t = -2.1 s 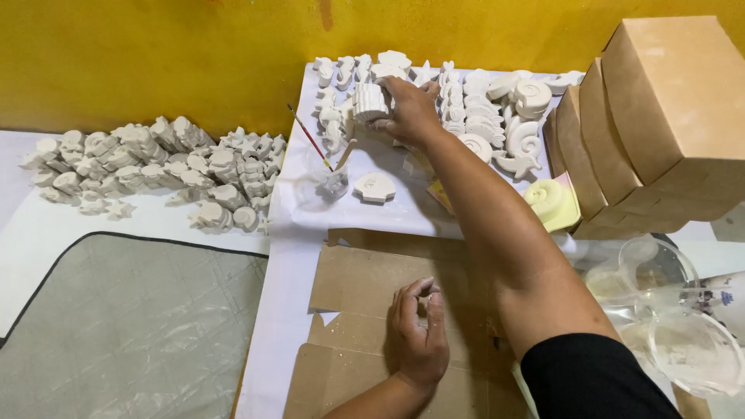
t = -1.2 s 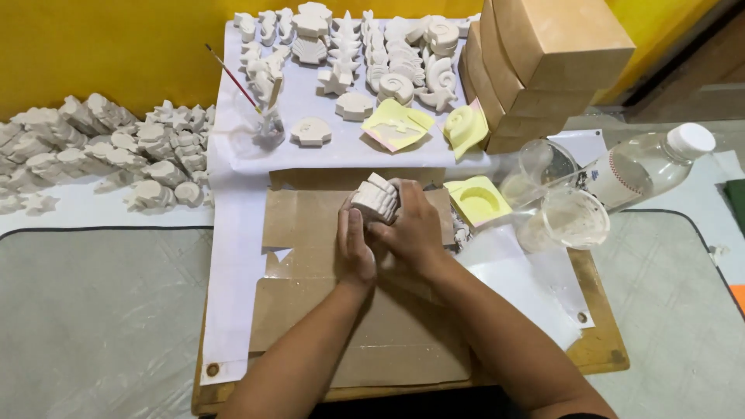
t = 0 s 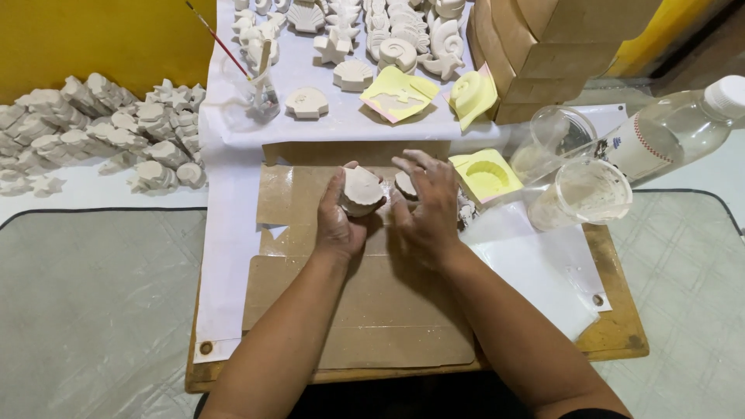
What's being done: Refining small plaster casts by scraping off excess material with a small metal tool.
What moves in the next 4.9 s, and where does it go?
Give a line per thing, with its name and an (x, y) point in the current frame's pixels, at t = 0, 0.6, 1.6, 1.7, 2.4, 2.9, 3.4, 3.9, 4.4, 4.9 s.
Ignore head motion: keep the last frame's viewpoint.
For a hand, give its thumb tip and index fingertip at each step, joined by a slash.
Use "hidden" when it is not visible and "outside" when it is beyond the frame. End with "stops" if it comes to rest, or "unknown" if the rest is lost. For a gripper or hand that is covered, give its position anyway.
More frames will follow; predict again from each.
white plaster scallop shell cast with a rough back: (361, 192) (349, 201) (356, 196) (358, 196) (411, 240) (406, 244) (381, 254) (368, 258) (385, 208) (396, 193)
white plaster scallop shell cast: (405, 184) (396, 191) (349, 189) stops
flattened brown cardboard sheet: (359, 258) (359, 258) (359, 258) (359, 258) (359, 258) (359, 258) (353, 262) (300, 273) (295, 270) (298, 261)
folded gray sandpaper piece: hidden hidden (466, 220) (466, 220) (468, 224) (458, 224) (446, 229) (398, 230) (461, 180) (452, 168)
left hand: (342, 170)/(357, 163) (325, 187)/(351, 177) (338, 187)/(350, 168) (340, 185)/(350, 169) (417, 219)/(434, 216) (415, 225)/(428, 224) (388, 237)/(402, 231) (376, 242)/(388, 235) (373, 194)/(391, 177) (377, 178)/(404, 163)
right hand: (395, 188)/(393, 160) (390, 213)/(409, 177) (475, 208)/(481, 207) (470, 224)/(484, 221) (480, 226)/(489, 226) (467, 227)/(474, 222) (457, 232)/(457, 218) (406, 228)/(401, 213) (455, 181)/(449, 174) (436, 178)/(430, 180)

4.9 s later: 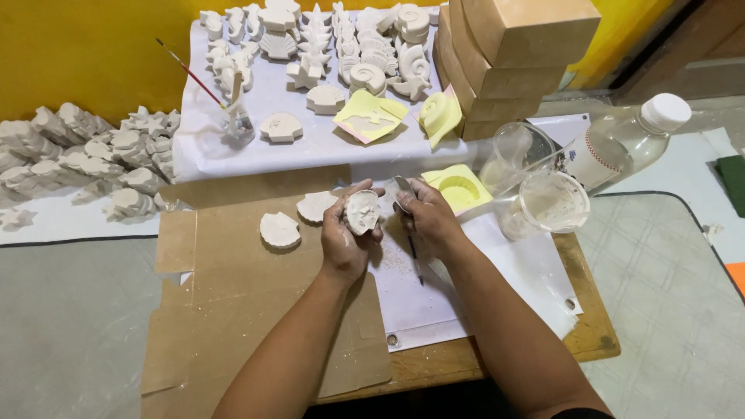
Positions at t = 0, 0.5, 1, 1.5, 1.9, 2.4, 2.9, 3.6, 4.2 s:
folded gray sandpaper piece: (404, 187) (395, 189) (406, 187) (387, 223) (387, 223) (387, 223) (387, 223) (387, 223) hidden
small flat metal scraper blade: hidden hidden hidden hidden hidden (415, 218) (411, 217) (386, 197) (373, 204)
left hand: (341, 198)/(368, 180) (343, 199)/(370, 183) (343, 202)/(360, 180) (334, 202)/(349, 179) (335, 203)/(351, 180) (335, 203)/(350, 181) (338, 204)/(353, 181) (345, 203)/(368, 186) (348, 200)/(370, 186)
right hand: (400, 192)/(395, 194) (401, 194)/(402, 198) (423, 193)/(428, 166) (458, 181)/(455, 173) (440, 230)/(441, 228) (441, 227)/(442, 227) (438, 219)/(443, 219) (400, 204)/(398, 201) (384, 210)/(378, 206)

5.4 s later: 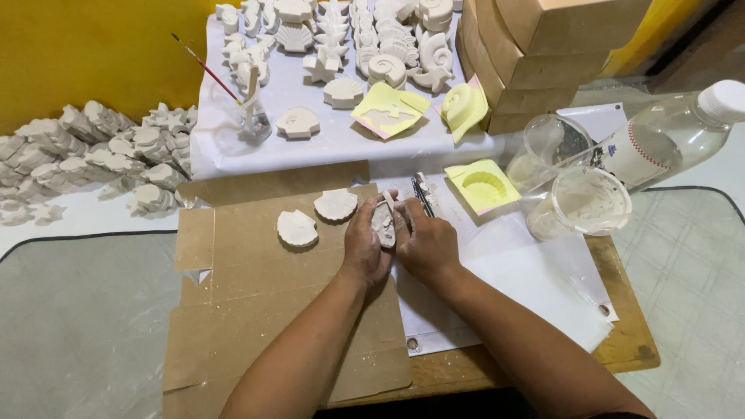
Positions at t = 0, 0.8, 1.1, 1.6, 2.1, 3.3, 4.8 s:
white plaster scallop shell cast with a rough back: (384, 222) (387, 211) (375, 212) (378, 214) (391, 216) (368, 207) (369, 214)
small flat metal scraper blade: (390, 206) (407, 188) (408, 198) (412, 209) (416, 200) (382, 217) (377, 225)
left hand: (372, 202)/(392, 191) (365, 196)/(375, 176) (345, 191)/(382, 180) (351, 189)/(378, 186) (373, 193)/(407, 189) (332, 190)/(368, 181) (349, 197)/(373, 185)
right hand: (398, 215)/(399, 213) (409, 200)/(417, 194) (411, 208)/(412, 192) (383, 217)/(392, 221) (395, 214)/(401, 214) (387, 226)/(390, 236) (378, 235)/(394, 239)

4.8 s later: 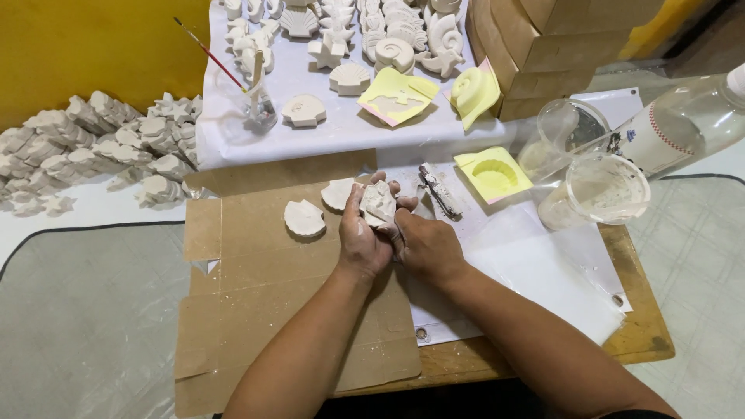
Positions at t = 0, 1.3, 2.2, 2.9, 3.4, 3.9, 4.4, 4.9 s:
small flat metal scraper blade: (385, 215) (390, 214) (401, 204) (389, 211) (384, 218) (401, 204) (391, 211) (399, 203)
left hand: (357, 186)/(381, 174) (356, 184)/(383, 175) (341, 183)/(372, 169) (358, 186)/(380, 176) (358, 186)/(379, 176) (359, 188)/(380, 167) (339, 183)/(376, 178) (354, 188)/(375, 169)

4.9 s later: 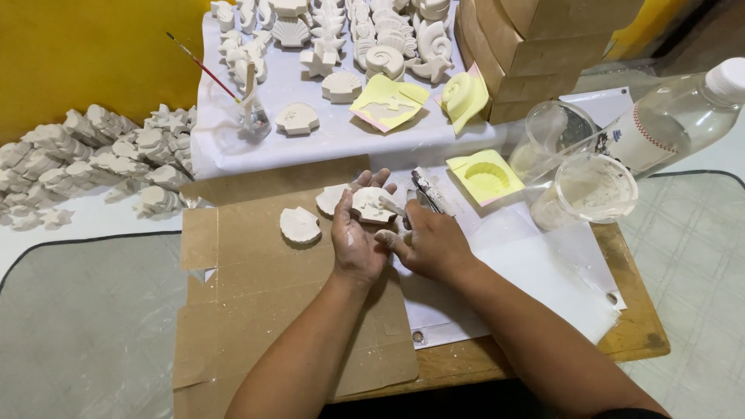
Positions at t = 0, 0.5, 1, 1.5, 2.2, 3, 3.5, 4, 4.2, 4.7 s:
small flat metal scraper blade: (392, 207) (399, 210) (401, 213) (404, 201) (407, 202) (391, 208) (395, 198) (384, 211) (382, 216) (388, 208)
left hand: (346, 194)/(367, 174) (357, 198)/(383, 176) (358, 201)/(381, 176) (363, 204)/(385, 172) (358, 192)/(384, 174) (360, 194)/(384, 180) (363, 192)/(385, 173) (359, 199)/(383, 175) stops
right hand: (379, 233)/(408, 226) (388, 217)/(408, 219) (394, 220)/(411, 221) (391, 220)/(416, 216) (394, 216)/(415, 214) (383, 229)/(406, 222) stops

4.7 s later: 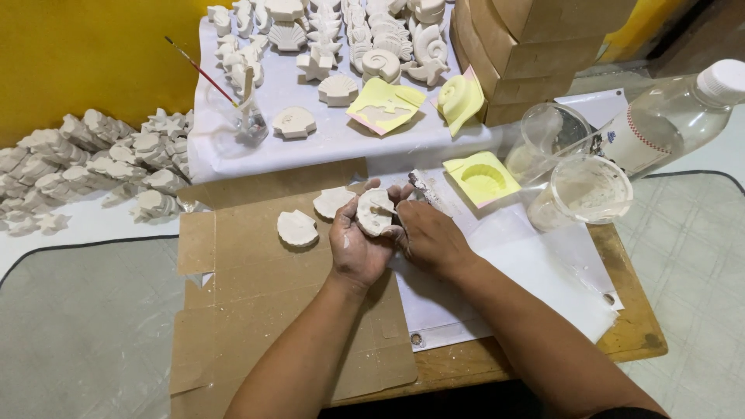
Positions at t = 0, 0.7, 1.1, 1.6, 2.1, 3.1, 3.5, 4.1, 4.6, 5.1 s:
small flat metal scraper blade: (385, 211) (383, 214) (380, 217) (393, 204) (389, 205) (380, 227) (389, 213) (389, 211) (382, 217) (384, 231)
left hand: (357, 201)/(378, 178) (352, 200)/(374, 176) (353, 200)/(375, 176) (351, 200)/(377, 177) (354, 200)/(381, 174) (348, 205)/(372, 177) (342, 198)/(361, 173) (342, 190)/(385, 182) (344, 194)/(379, 188) (342, 191)/(378, 184)
right hand: (384, 229)/(401, 219) (389, 223)/(401, 227) (386, 228)/(400, 230) (380, 238)/(400, 215) (382, 228)/(404, 216) (386, 232)/(400, 231) (376, 245)/(391, 225) (381, 239)/(393, 205) (378, 237)/(397, 222) (381, 235)/(400, 236)

